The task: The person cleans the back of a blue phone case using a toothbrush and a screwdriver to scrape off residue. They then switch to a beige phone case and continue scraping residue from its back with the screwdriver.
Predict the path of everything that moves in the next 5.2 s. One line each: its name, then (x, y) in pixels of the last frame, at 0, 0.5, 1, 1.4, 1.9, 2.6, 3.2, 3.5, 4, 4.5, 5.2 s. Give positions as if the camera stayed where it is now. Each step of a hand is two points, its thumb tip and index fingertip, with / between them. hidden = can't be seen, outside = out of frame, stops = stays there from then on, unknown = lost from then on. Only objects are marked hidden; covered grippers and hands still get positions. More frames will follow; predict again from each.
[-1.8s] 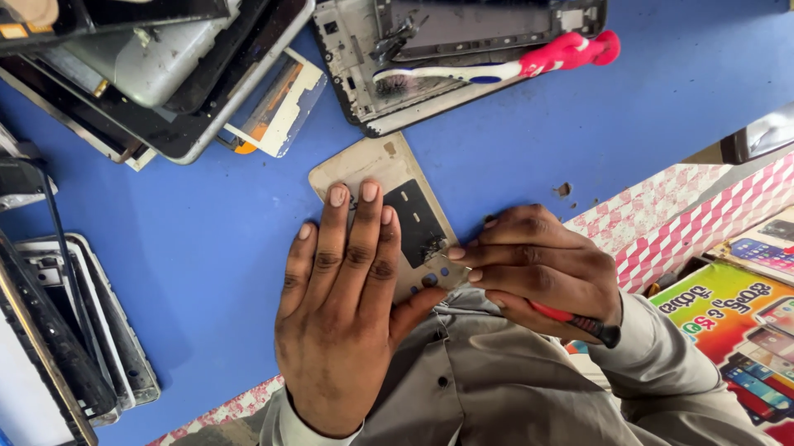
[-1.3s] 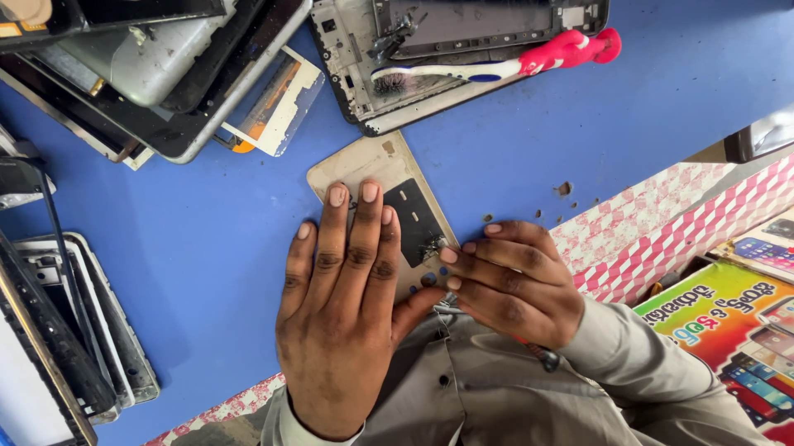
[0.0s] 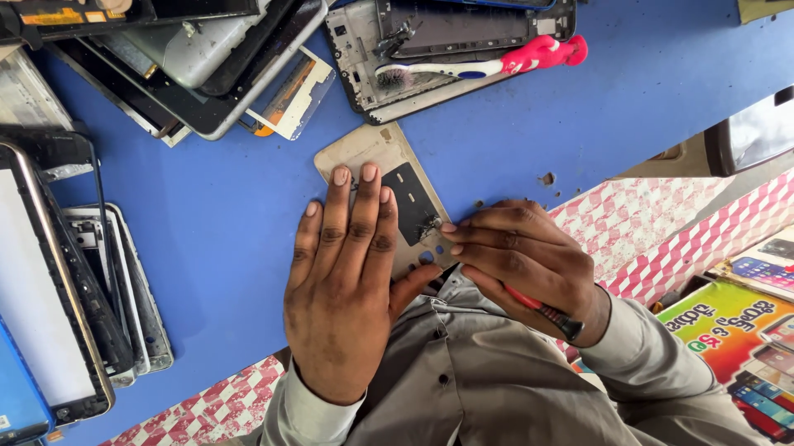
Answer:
beige phone back cover: (390, 204) (389, 203) (389, 204) (389, 210) (396, 214) (402, 221) (413, 215) (418, 209) (426, 202) (426, 204) (415, 207)
red and black screwdriver: (512, 291) (519, 273) (520, 274) (516, 277) (501, 291) (621, 315) (550, 275) (568, 216) (578, 203) (545, 235) (532, 232)
left hand: (440, 269)/(384, 189) (440, 264)/(384, 189) (439, 269)/(386, 189) (440, 278)/(387, 198) (446, 282)/(394, 198) (446, 283)/(400, 212) (456, 253)/(436, 228) (461, 240)/(449, 221) (465, 218)/(455, 208) (451, 223)/(451, 214) (426, 235)/(438, 225)
right hand: (459, 265)/(460, 246) (472, 256)/(474, 236) (463, 280)/(454, 253) (471, 278)/(446, 264) (450, 278)/(446, 264) (657, 366)/(564, 274) (498, 270)/(512, 245) (513, 224)/(516, 197) (527, 200)/(524, 189) (512, 236)/(510, 234) (503, 233)/(504, 239)

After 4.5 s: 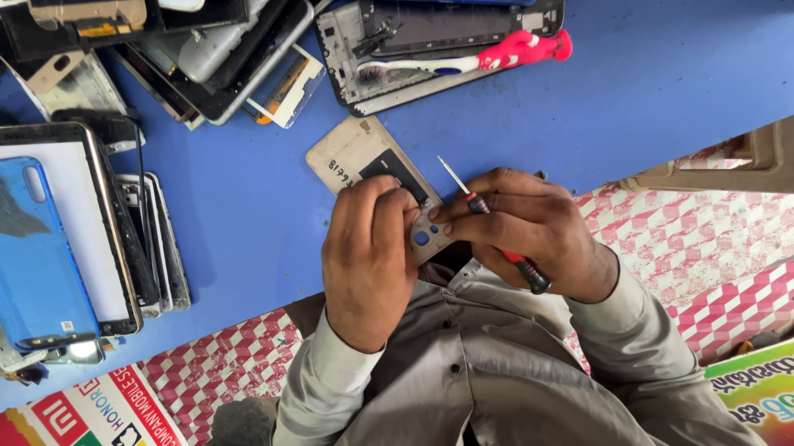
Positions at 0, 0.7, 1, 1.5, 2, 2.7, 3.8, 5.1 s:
beige phone back cover: (382, 191) (376, 194) (371, 196) (354, 200) (360, 197) (360, 195) (358, 190) (363, 201)
red and black screwdriver: (495, 230) (488, 227) (487, 225) (438, 234) (420, 220) (410, 211) (408, 197) (437, 181)
left hand: (410, 211)/(406, 202) (389, 221)/(393, 211) (396, 207)/(387, 201) (378, 241)/(355, 223) (397, 250)/(346, 177) (399, 254)/(352, 181) (397, 250)/(351, 175) (403, 253)/(349, 183)
right hand: (469, 229)/(453, 225) (465, 227)/(454, 231) (460, 222)/(451, 230) (410, 256)/(407, 243) (405, 249)/(398, 233) (390, 236)/(391, 229) (386, 214)/(377, 208) (404, 188)/(410, 193)

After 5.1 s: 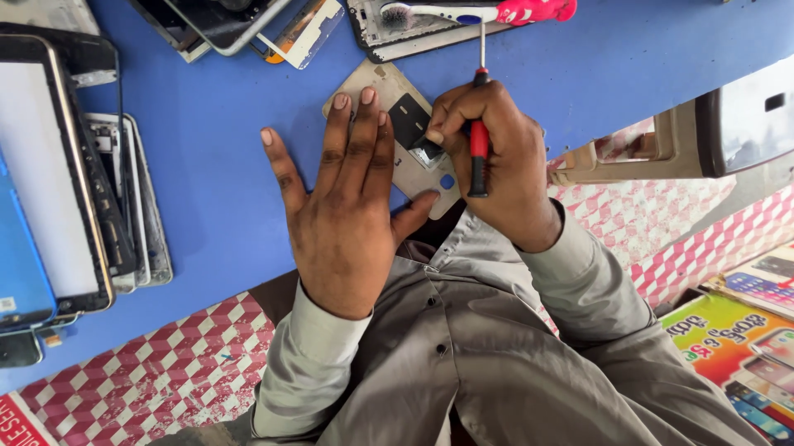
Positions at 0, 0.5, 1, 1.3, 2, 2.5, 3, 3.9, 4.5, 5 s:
red and black screwdriver: (480, 111) (578, 119) (508, 203) (504, 186) (503, 180) (494, 179) (499, 179) (493, 183) (501, 187) (503, 185)
left hand: (434, 195)/(381, 122) (448, 196)/(379, 119) (458, 209)/(375, 120) (452, 210)/(383, 115) (447, 201)/(381, 116) stops
right hand: (440, 125)/(457, 122) (637, 117)/(549, 89) (477, 205)/(482, 182) (471, 186)/(472, 169) (470, 174)/(473, 164) (463, 171)/(461, 157) (464, 169)/(464, 159) (466, 169)/(464, 159) (467, 172)/(470, 167) (473, 172)/(474, 166)

